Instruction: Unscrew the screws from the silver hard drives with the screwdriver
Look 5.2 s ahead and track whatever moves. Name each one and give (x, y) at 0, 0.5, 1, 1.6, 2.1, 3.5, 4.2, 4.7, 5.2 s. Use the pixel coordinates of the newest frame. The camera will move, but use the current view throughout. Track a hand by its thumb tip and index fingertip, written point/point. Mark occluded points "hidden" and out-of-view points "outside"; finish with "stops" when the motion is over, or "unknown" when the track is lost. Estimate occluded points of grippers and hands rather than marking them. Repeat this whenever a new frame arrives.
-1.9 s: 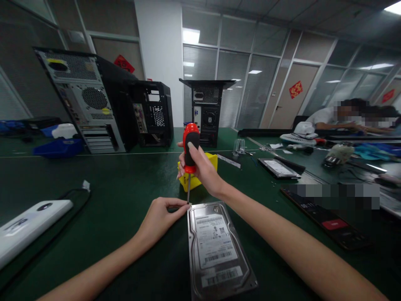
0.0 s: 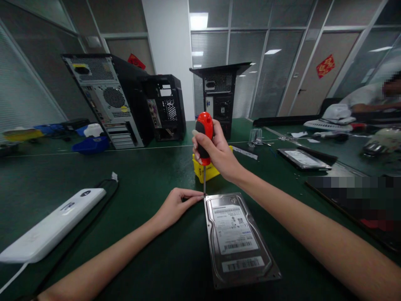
red and black screwdriver: (204, 143) (205, 143) (206, 144) (209, 143) (195, 151) (195, 152) (199, 151) (202, 146) (203, 144)
black smartphone: (358, 212) (358, 212) (358, 212) (358, 212) (358, 212) (366, 201) (367, 207) stops
left hand: (203, 197)/(208, 196) (200, 177)/(187, 155) (198, 167)/(196, 157) (203, 193)/(202, 171) (204, 180)/(210, 179) (202, 181)/(209, 179) (205, 179)/(211, 180) (206, 198)/(210, 187) (204, 197)/(208, 188)
right hand: (197, 136)/(200, 127) (206, 124)/(199, 125) (196, 134)/(204, 124) (202, 130)/(204, 127) (258, 174)/(259, 147) (348, 194)/(359, 174) (206, 157)/(195, 116) (195, 145)/(190, 117) (195, 130)/(193, 121)

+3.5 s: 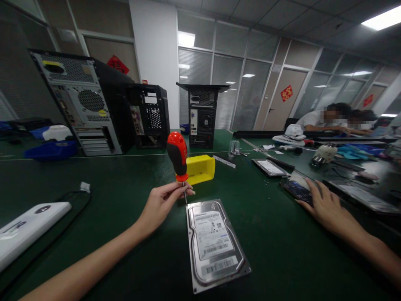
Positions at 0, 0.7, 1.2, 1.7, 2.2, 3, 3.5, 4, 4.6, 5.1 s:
red and black screwdriver: (179, 162) (184, 162) (187, 157) stops
left hand: (185, 189)/(191, 187) (188, 188)/(194, 188) (188, 206)/(192, 195) (186, 205)/(190, 197) (186, 209)/(192, 198) (185, 205)/(192, 196) stops
right hand: (300, 196)/(307, 180) (189, 167)/(181, 132) (180, 156)/(176, 131) (180, 143)/(179, 135) (189, 131)/(181, 134) (180, 143)/(177, 134) (178, 143)/(179, 133) (182, 139)/(175, 128) (179, 140)/(177, 133) (176, 144)/(183, 133)

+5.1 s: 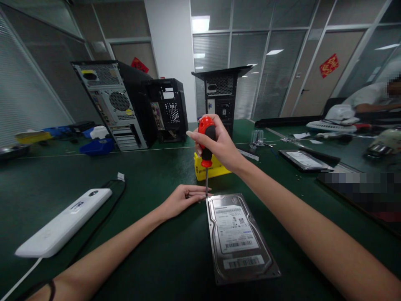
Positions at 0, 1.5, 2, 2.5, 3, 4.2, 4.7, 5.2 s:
red and black screwdriver: (207, 147) (206, 147) (208, 147) (218, 150) (210, 149) (200, 148) (204, 149) (205, 149)
right hand: (193, 135)/(200, 123) (206, 118)/(194, 122) (201, 122)/(198, 119) (236, 97)/(217, 122) (220, 98)/(202, 117) (195, 123)/(189, 114) unknown

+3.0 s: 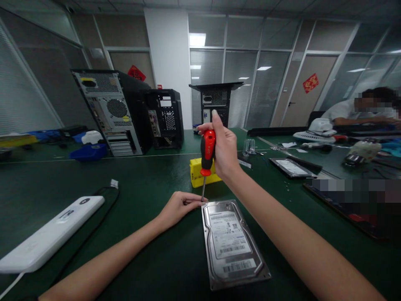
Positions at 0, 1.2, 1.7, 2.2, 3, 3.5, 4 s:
red and black screwdriver: (207, 158) (197, 156) (201, 157) (202, 157) (199, 157) (202, 157) (203, 156)
right hand: (216, 114)/(201, 129) (194, 135)/(188, 126) unknown

